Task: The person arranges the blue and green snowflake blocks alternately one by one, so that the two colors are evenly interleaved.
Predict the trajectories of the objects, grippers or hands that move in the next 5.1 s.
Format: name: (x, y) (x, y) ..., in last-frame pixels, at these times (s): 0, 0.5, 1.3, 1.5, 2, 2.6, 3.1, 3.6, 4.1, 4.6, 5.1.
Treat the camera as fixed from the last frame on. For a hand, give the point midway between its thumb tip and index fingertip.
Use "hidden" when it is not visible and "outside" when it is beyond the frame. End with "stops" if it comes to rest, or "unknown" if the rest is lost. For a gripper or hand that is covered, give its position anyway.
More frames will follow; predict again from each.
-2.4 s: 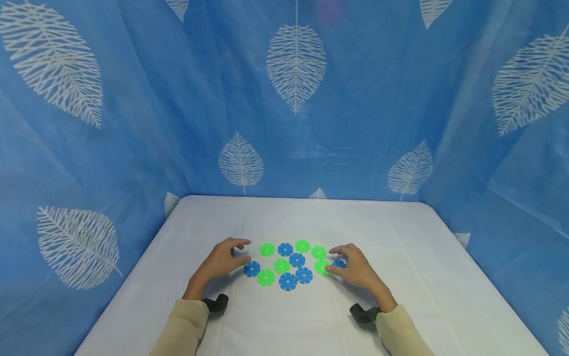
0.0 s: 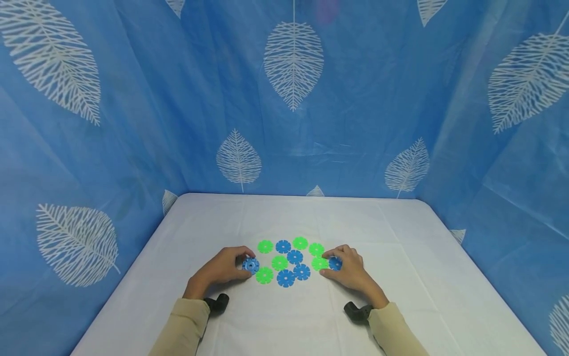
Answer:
blue snowflake block: (251, 265) (250, 266) (247, 249) (244, 239) (239, 225) stops
left hand: (254, 269) (255, 270) (251, 252) (247, 242) (241, 226) stops

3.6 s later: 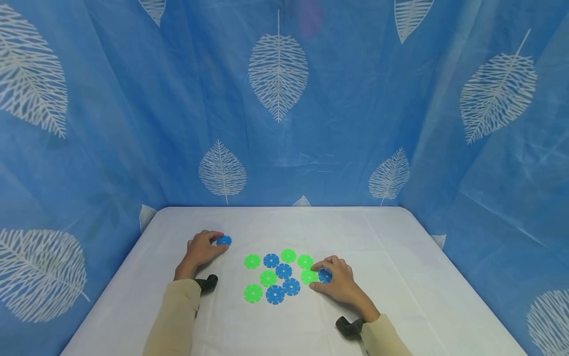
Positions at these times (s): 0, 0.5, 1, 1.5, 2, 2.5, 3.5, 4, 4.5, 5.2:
green snowflake block: (309, 277) (309, 277) (311, 280) (309, 279) (308, 280) (306, 266) (281, 225) (261, 226) (247, 234) (241, 244)
right hand: (313, 279) (313, 281) (315, 281) (313, 281) (314, 283) (312, 270) (285, 228) (264, 229) (249, 236) (245, 244)

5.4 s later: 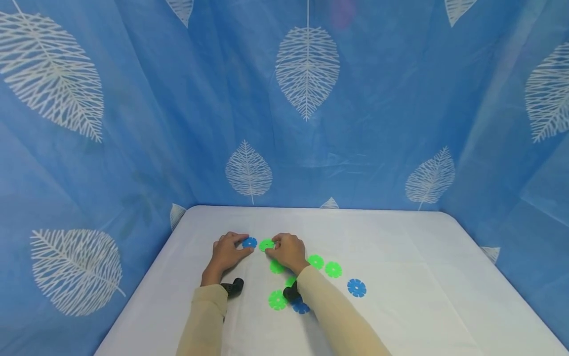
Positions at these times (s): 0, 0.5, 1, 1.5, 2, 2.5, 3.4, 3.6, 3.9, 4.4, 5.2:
right hand: (270, 247) (270, 246) (272, 246) (279, 242) (292, 236) (317, 243) (365, 261) (370, 264) (370, 268) (366, 280) (361, 290)

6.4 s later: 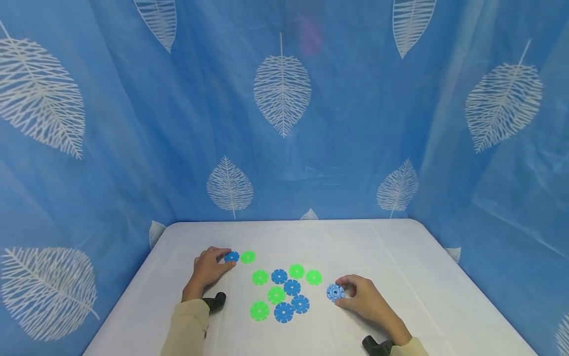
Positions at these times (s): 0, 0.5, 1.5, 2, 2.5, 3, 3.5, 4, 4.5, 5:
blue snowflake block: (335, 292) (335, 292) (333, 288) (333, 279) (327, 260) (308, 247) (294, 242) (285, 240) (273, 240) (266, 248)
right hand: (337, 294) (338, 295) (335, 294) (337, 283) (329, 262) (310, 250) (295, 244) (286, 243) (273, 243) (266, 250)

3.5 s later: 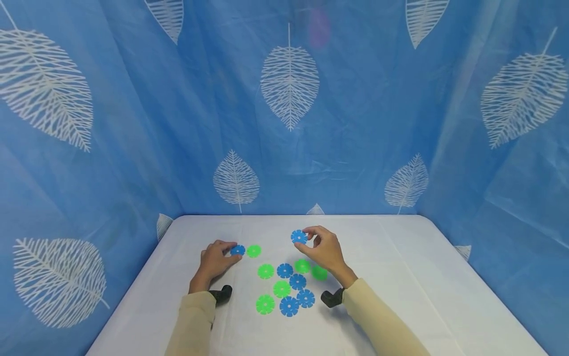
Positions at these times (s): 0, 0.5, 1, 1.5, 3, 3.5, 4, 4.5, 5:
blue snowflake block: (300, 237) (291, 235) (278, 235) (271, 243) (270, 251) stops
right hand: (301, 240) (292, 238) (279, 238) (272, 245) (271, 253) (273, 253) (280, 245) (294, 234) (313, 237)

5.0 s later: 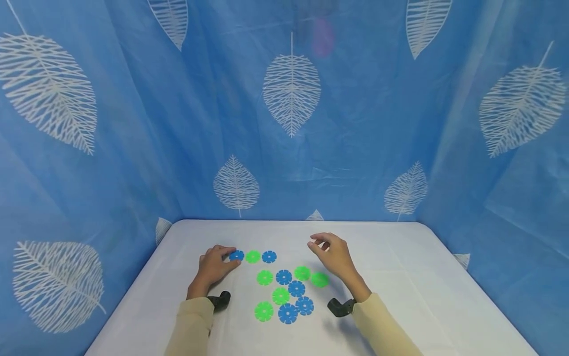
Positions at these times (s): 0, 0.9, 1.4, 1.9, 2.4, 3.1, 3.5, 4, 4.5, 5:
green snowflake block: (319, 280) (319, 280) (319, 280) (319, 280) (320, 278) (319, 278) (320, 279) (320, 278) (319, 276) (319, 264)
right hand: (312, 242) (328, 259) (325, 269) (320, 277) (320, 281) (321, 281) (321, 281) (321, 282) (322, 280) (322, 268)

